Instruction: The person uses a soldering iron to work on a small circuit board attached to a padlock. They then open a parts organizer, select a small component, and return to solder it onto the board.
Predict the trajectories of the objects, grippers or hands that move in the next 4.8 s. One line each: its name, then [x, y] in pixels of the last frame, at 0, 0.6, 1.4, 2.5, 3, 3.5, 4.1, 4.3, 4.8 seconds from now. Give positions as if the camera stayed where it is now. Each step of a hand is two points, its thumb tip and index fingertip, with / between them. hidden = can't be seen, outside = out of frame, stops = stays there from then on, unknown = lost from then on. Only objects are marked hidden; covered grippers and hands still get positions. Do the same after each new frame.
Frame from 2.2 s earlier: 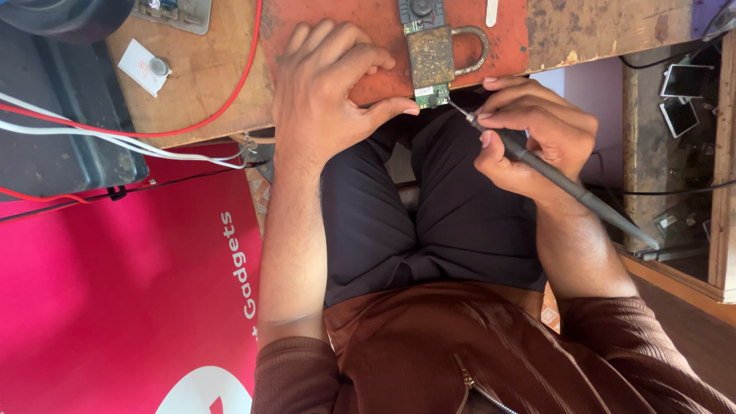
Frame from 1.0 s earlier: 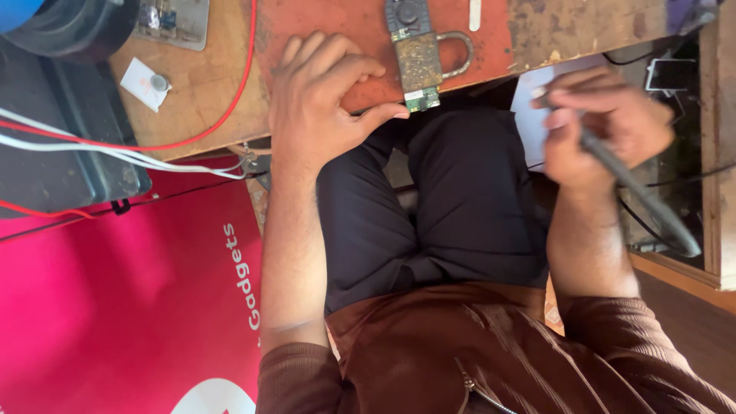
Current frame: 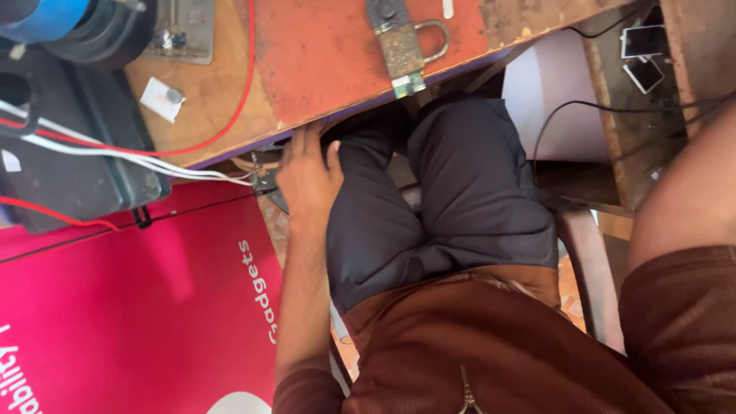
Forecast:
wooden drawer: [368, 107] [339, 137] [198, 285] stops
clear plastic parts organizer: hidden [430, 87] [430, 87] [408, 160] [424, 247] [434, 291] [444, 291] [363, 345] outside
left hand: [336, 140]/[314, 118] [337, 170]/[333, 180] [342, 260]/[345, 258] [291, 227]/[282, 223] [338, 353]/[296, 320] [306, 343]/[277, 307] [280, 358]/[294, 293] [248, 389]/[253, 333] outside/[238, 388]
right hand: [586, 80]/[582, 84] [551, 96]/[547, 100] [483, 140]/[523, 143] [547, 145]/[556, 140] [570, 271]/[584, 243] [567, 323]/[563, 302] [542, 361]/[544, 333] [476, 379]/[467, 351] outside

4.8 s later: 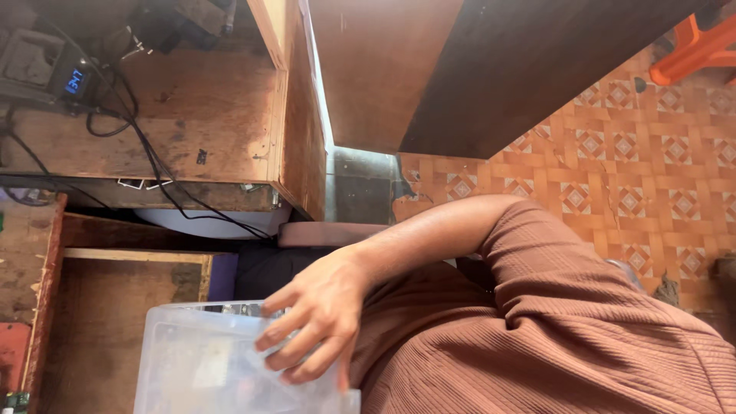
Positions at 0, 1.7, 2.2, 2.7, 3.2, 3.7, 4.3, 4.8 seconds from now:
clear plastic parts organizer: [230, 374] [282, 217] [297, 221] stops
left hand: [206, 407]/[203, 378] [188, 300]/[171, 286] [192, 325]/[169, 324] [295, 268]/[286, 261] [328, 267]/[318, 246] [320, 261]/[308, 244] [296, 262]/[279, 248] [252, 276]/[237, 268]
right hand: [344, 394]/[289, 373] [364, 33]/[369, 20] [437, 175]/[454, 179] [444, 230]/[450, 222] [427, 243]/[421, 226] [432, 243]/[441, 233] [429, 241]/[440, 229] [400, 246]/[389, 236]

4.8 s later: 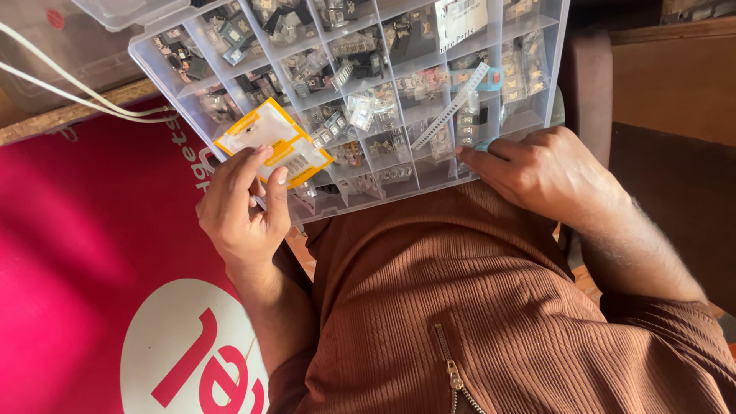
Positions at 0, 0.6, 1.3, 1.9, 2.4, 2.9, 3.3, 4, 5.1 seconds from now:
small clear component bag: hidden [479, 162] [504, 114] [534, 54] hidden hidden hidden hidden hidden
left hand: [280, 162]/[262, 149] [215, 192]/[222, 160] [208, 184]/[221, 155] [170, 205]/[153, 179] [215, 174]/[188, 158] [256, 160]/[223, 147] [313, 173]/[263, 149] [344, 189]/[280, 137] [218, 200]/[200, 169]
right hand: [481, 167]/[471, 151] [504, 182]/[507, 174] outside [559, 74]/[566, 36] [532, 148]/[520, 139] [484, 168]/[492, 154] [521, 101]/[520, 88] [474, 100]/[480, 68] [539, 48]/[549, 61]

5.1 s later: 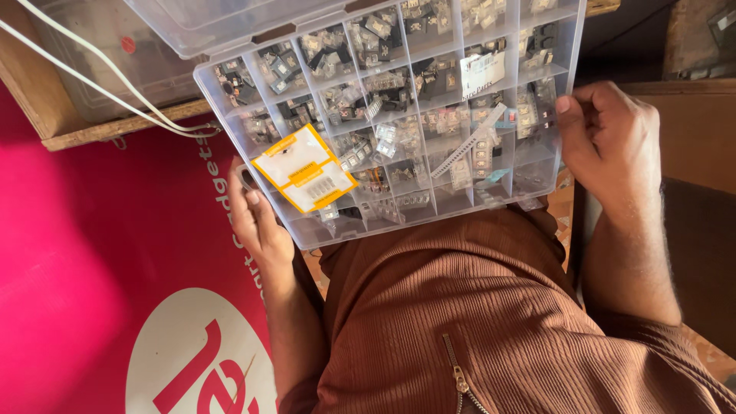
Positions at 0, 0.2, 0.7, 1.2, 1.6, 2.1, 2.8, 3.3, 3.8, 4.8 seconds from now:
clear plastic parts organizer: [397, 115] [393, 121] [387, 137] [395, 135] [399, 134] [372, 161] stops
short clear strip of metal connectors: [412, 201] [412, 201] [412, 201] [412, 201] [412, 201] [412, 201] [412, 201] [394, 231] [446, 245] hidden
left hand: [252, 191]/[240, 160] [239, 188]/[229, 156] [234, 211]/[228, 176] [244, 200]/[233, 170] [244, 191]/[245, 165] [228, 231]/[203, 204] [334, 238]/[328, 220] [337, 230]/[332, 215] [341, 230]/[334, 214] [383, 249]/[380, 223]
right hand: [562, 98]/[569, 111] [572, 93]/[581, 106] [559, 110]/[571, 118] [621, 141]/[621, 131] [525, 159]/[527, 130] [483, 183]/[480, 168] [423, 224]/[424, 207] [418, 248]/[420, 215] [427, 226]/[429, 226] [462, 237]/[464, 228]

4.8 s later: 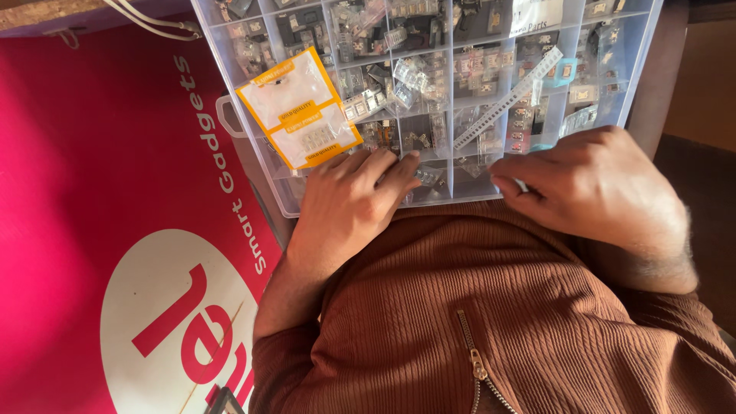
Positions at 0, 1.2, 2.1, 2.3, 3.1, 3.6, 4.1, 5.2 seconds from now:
long white component tape strip: [507, 98] [507, 98] [507, 98] [507, 98] [511, 128] [550, 151] [594, 176] [594, 176]
left hand: [411, 190]/[412, 159] [416, 191]/[412, 180] [432, 206]/[436, 190] [432, 210]/[439, 197] [444, 183]/[433, 175] [464, 157]/[469, 124] [454, 171]/[442, 168] [465, 140]/[462, 118]
right hand: [502, 183]/[504, 174] [496, 176]/[504, 164] [536, 164]/[530, 148] [532, 159]/[531, 146] [522, 137]/[518, 113] [570, 155]/[555, 148] [579, 149]/[576, 140] [613, 103]/[622, 95]

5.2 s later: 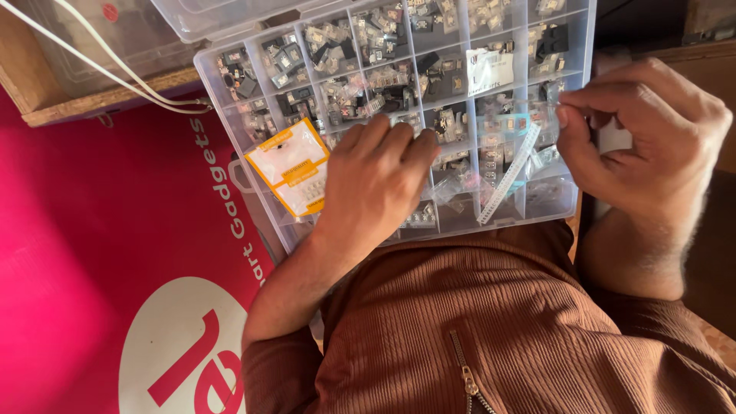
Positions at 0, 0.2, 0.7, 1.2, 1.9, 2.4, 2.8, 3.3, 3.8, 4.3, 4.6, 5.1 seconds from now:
small white spare parts packet: [490, 69] [490, 69] [490, 69] [490, 69] [490, 69] [490, 69] [490, 69] [490, 69] [490, 69] [499, 67] [595, 30] [587, 55]
left hand: [434, 157]/[428, 138] [431, 135]/[439, 109] [440, 124]/[435, 127] [455, 125]/[441, 118] [446, 145]/[441, 123] [441, 148]/[437, 141] [477, 181]/[471, 145] [490, 187]/[496, 163] [444, 165]/[440, 146] [373, 152]/[377, 132] [356, 152]/[366, 131] [364, 147]/[373, 130]
right hand: [563, 109]/[571, 101] [545, 152]/[552, 148] [505, 172]/[500, 163] [518, 153]/[512, 149] [545, 135]/[538, 127] [499, 160]/[510, 122] [513, 187]/[530, 190] [494, 205]/[502, 202] [543, 177]/[547, 167] [495, 90]/[510, 74] [628, 25]/[624, 35] [621, 43]/[609, 49]

